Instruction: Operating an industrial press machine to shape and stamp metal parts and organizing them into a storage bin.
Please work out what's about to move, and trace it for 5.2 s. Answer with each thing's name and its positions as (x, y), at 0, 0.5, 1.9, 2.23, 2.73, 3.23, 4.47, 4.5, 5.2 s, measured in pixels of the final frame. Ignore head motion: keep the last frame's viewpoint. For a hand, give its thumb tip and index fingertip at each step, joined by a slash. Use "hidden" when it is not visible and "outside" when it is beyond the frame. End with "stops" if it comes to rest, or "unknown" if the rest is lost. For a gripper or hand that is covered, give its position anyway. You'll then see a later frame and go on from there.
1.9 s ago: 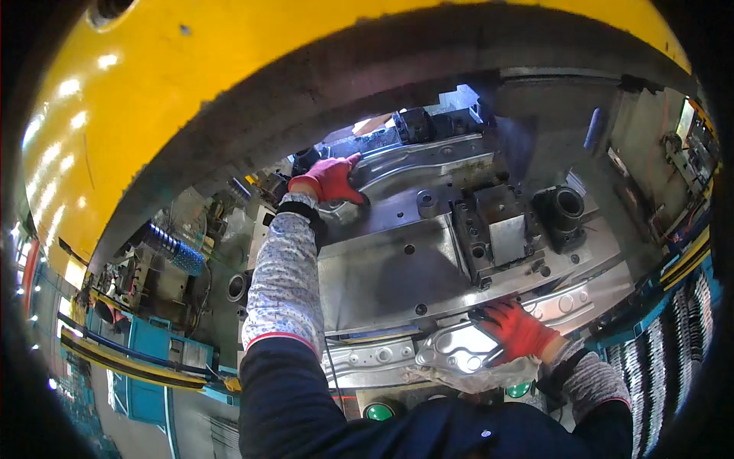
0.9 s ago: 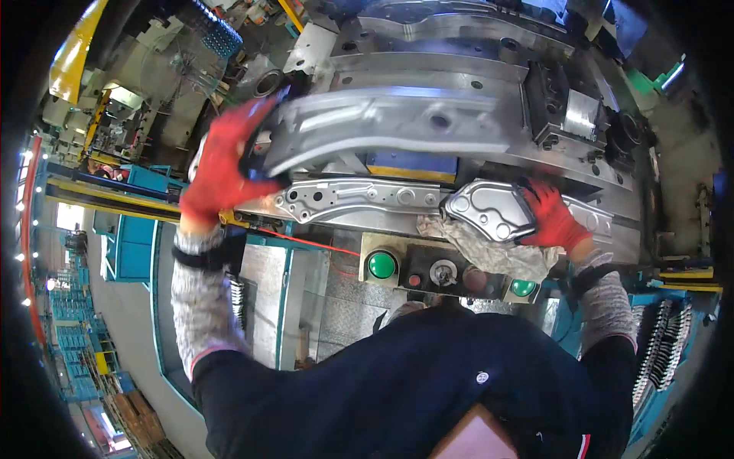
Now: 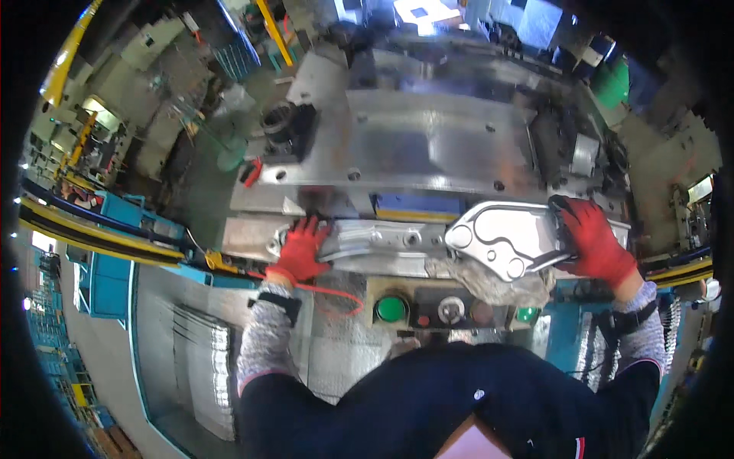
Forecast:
long curved stamped metal part: (548, 235) (487, 48) (468, 57) (468, 57) (468, 57) (468, 57) (468, 57) (468, 57) (493, 45)
left hand: (326, 268)/(328, 225) (396, 179)/(391, 136) (368, 261)/(354, 229) (391, 302)/(373, 284) (386, 300)/(375, 283) (382, 301)/(368, 283) (450, 118)/(446, 65) (449, 97)/(442, 45) (465, 55)/(478, 23)
right hand: (563, 265)/(559, 208) (498, 78)/(482, 28) (590, 265)/(593, 253) (537, 304)/(535, 302) (525, 308)/(530, 296) (526, 307)/(529, 300) (518, 280)/(517, 235) (516, 276)/(513, 231) (512, 277)/(507, 233)

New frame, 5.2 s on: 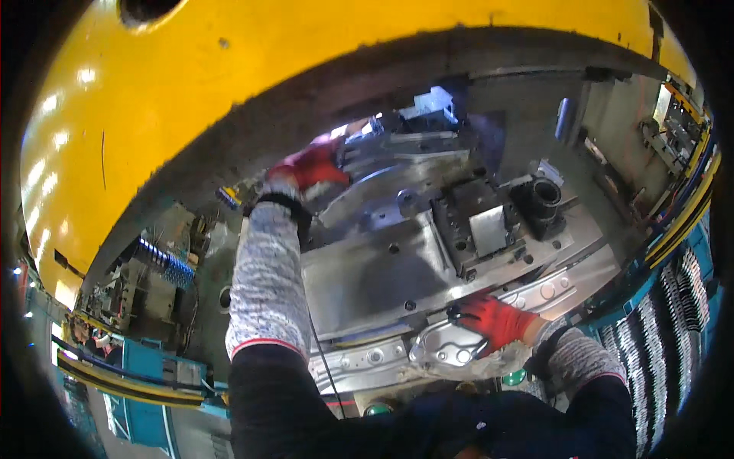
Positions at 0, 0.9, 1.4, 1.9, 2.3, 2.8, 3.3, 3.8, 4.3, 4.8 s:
long curved stamped metal part: (378, 149) (311, 375) (334, 361) (341, 363) stops
left hand: (350, 181)/(353, 137) (293, 413)/(276, 369) (318, 388)/(310, 353) (339, 388)/(327, 359) (381, 347)/(372, 308) (383, 321)/(378, 286) (317, 303)/(294, 277) (317, 304)/(294, 280) stops
right hand: (482, 354)/(460, 320) (493, 344)/(467, 308) (494, 345)/(468, 308) (454, 336)/(436, 308) (434, 294)/(427, 271) (455, 307)/(435, 299) (292, 176)/(288, 161) (282, 176)/(282, 165) (287, 193)/(283, 185) (273, 189)/(274, 181)

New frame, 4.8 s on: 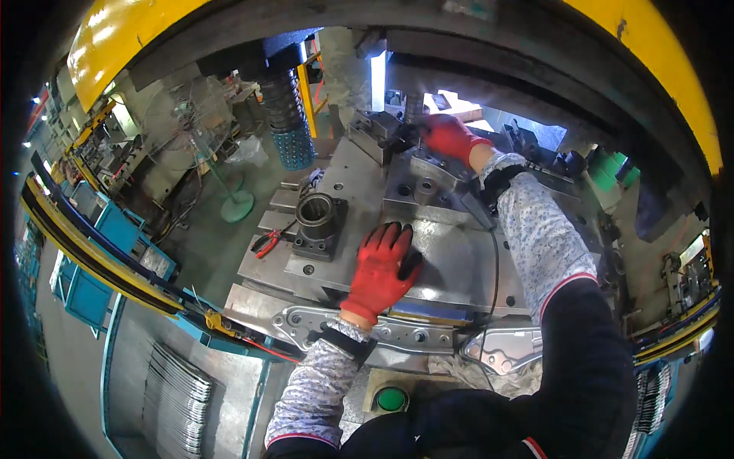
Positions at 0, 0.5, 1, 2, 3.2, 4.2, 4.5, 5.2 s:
long curved stamped metal part: (524, 345) (524, 345) (524, 345) (531, 344) (496, 163) (501, 167) stops
left hand: (417, 267)/(410, 229) (415, 262)/(413, 228) (410, 260)/(408, 228) (404, 257)/(401, 225) (418, 263)/(413, 230) (377, 394)/(370, 378) (381, 391)/(362, 371) (385, 390)/(365, 371)
right hand: (419, 129)/(420, 122) (521, 194)/(520, 176) (541, 290)/(539, 277) (538, 365)/(545, 322) (486, 165)/(483, 142) (517, 401)/(518, 395) (518, 396)/(518, 393) (520, 393)/(522, 388)

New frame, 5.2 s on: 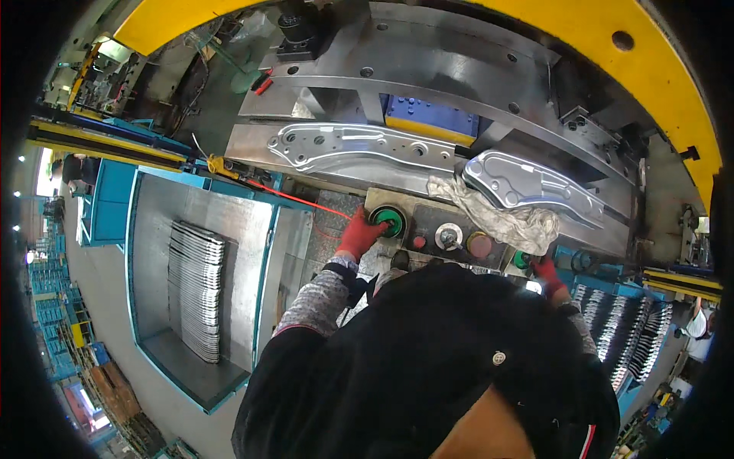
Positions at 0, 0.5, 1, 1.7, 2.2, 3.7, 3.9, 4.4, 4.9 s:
long curved stamped metal part: outside outside outside (507, 0) outside (372, 147) stops
long curved stamped metal part: (537, 186) (537, 186) (537, 186) (537, 186) (537, 186) (543, 192) (551, 176) outside outside
left hand: (386, 225)/(366, 207) (456, 232)/(473, 210) (478, 76)/(497, 38) (473, 2)/outside outside (364, 163)/(373, 127) (378, 117)/(384, 77) (413, 64)/(401, 30) (412, 69)/(402, 31)
right hand: (527, 256)/(530, 252) (526, 234)/(538, 216) (514, 239)/(532, 214) (502, 236)/(517, 218) (504, 239)/(523, 214) (545, 220)/(553, 171) (557, 215)/(573, 146) (511, 8)/outside outside

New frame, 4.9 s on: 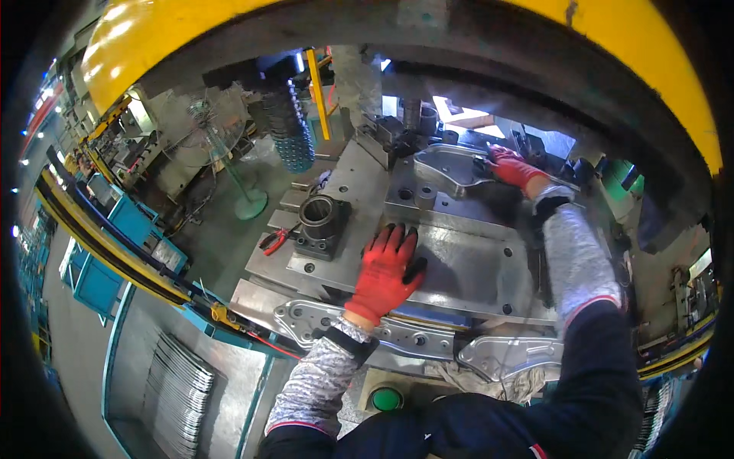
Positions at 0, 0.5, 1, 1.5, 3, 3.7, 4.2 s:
long curved stamped metal part: (491, 170) (488, 168) (488, 168) (488, 168) (488, 168) (509, 172) (499, 171)
left hand: (416, 272)/(409, 233) (404, 266)/(400, 233) (363, 402)/(354, 386) (383, 394)/(359, 377) (487, 196)/(485, 150) (488, 188)/(500, 153) (474, 188)/(488, 153)
right hand: (480, 164)/(484, 148) (453, 258)/(451, 230) (532, 404)/(533, 399) (518, 398)/(520, 396) (507, 383)/(510, 373) stops

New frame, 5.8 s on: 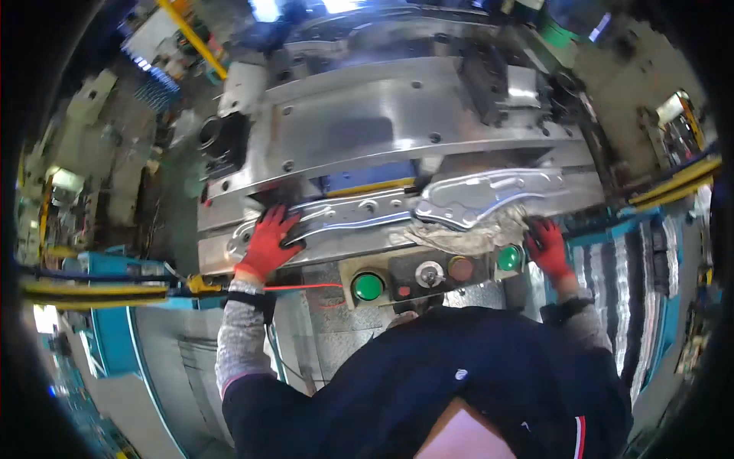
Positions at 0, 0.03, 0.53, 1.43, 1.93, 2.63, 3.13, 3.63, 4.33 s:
long curved stamped metal part: (491, 192) (491, 192) (489, 194) (382, 19) (381, 24) stops
left hand: (299, 248)/(299, 210) (301, 248)/(300, 211) (334, 258)/(332, 223) (316, 145)/(288, 117) (317, 149)/(291, 115) (300, 152)/(279, 121) (368, 293)/(355, 281) (373, 280)/(354, 275) (362, 290)/(353, 281)
right hand: (525, 239)/(528, 220) (525, 235)/(529, 215) (500, 215)/(483, 169) (395, 38)/(372, 3) (370, 16)/(378, 9) (370, 124)/(353, 94) (524, 244)/(522, 242) (499, 232)/(500, 230) (509, 259)/(512, 253)

